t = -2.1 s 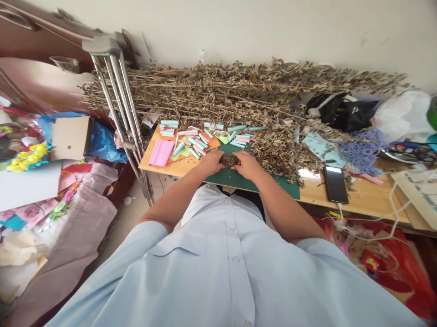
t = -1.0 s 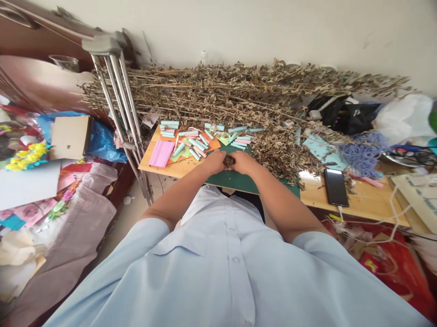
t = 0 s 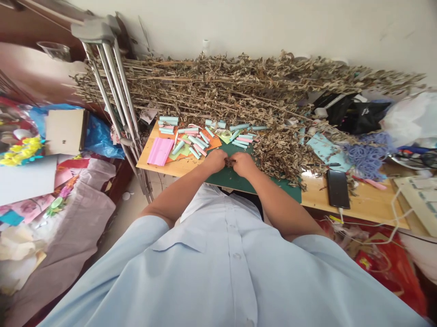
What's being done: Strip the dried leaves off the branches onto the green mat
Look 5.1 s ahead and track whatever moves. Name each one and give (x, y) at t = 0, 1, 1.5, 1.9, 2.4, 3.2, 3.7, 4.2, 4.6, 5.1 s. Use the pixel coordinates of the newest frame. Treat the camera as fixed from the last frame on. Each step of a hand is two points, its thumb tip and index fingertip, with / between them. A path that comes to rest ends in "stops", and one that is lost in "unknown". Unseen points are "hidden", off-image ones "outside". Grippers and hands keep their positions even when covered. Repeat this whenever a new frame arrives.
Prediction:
left hand: (223, 161)/(226, 162) (230, 171)/(224, 162) (224, 167)/(226, 164) stops

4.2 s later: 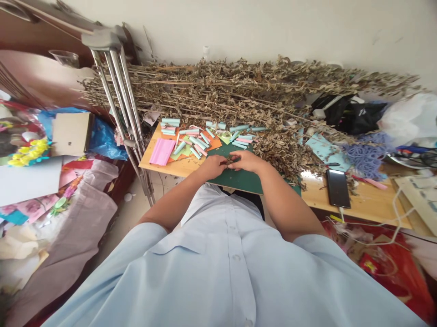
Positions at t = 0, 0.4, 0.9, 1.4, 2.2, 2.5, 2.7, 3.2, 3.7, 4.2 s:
right hand: (228, 167)/(227, 155) (226, 167)/(226, 161) (231, 166)/(227, 164) stops

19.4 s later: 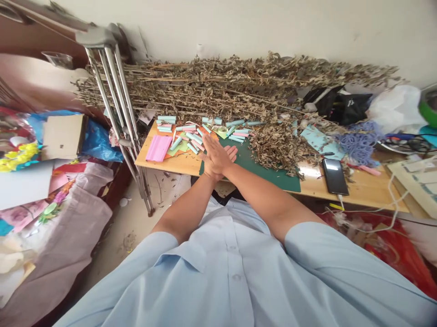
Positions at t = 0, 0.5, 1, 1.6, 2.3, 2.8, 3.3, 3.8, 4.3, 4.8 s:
left hand: (216, 147)/(229, 143) (212, 144)/(233, 147) (230, 152)/(232, 144) (224, 160)/(230, 151) (211, 156)/(213, 151) (219, 156)/(221, 147) (219, 156)/(222, 153) (224, 166)/(226, 163) (230, 188)/(231, 177) (242, 186)/(241, 171)
right hand: (200, 155)/(202, 136) (247, 147)/(242, 137) (249, 158)/(246, 151) (250, 158)/(246, 153) (248, 159)/(245, 153) (247, 160)/(243, 155) (246, 160)/(242, 156) (250, 159)/(244, 155) (236, 169)/(233, 159) (255, 172)/(249, 164)

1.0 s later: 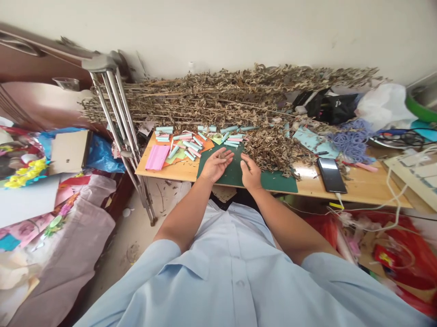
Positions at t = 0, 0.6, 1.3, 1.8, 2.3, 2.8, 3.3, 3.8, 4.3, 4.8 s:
left hand: (225, 158)/(227, 150) (221, 165)/(225, 156) (208, 162)/(209, 158) (216, 162)/(217, 153) (216, 162)/(219, 159) (221, 171)/(222, 168) (227, 193)/(228, 182) (239, 190)/(238, 175) (253, 178)/(252, 165) (245, 172)/(247, 173)
right hand: (243, 162)/(241, 156) (244, 162)/(241, 157) (243, 163)/(240, 158) (241, 164)/(238, 160) (241, 164)/(237, 160) (244, 162)/(239, 159) (232, 174)/(229, 164) (250, 175)/(245, 168) (265, 175)/(260, 168) (252, 163)/(256, 154)

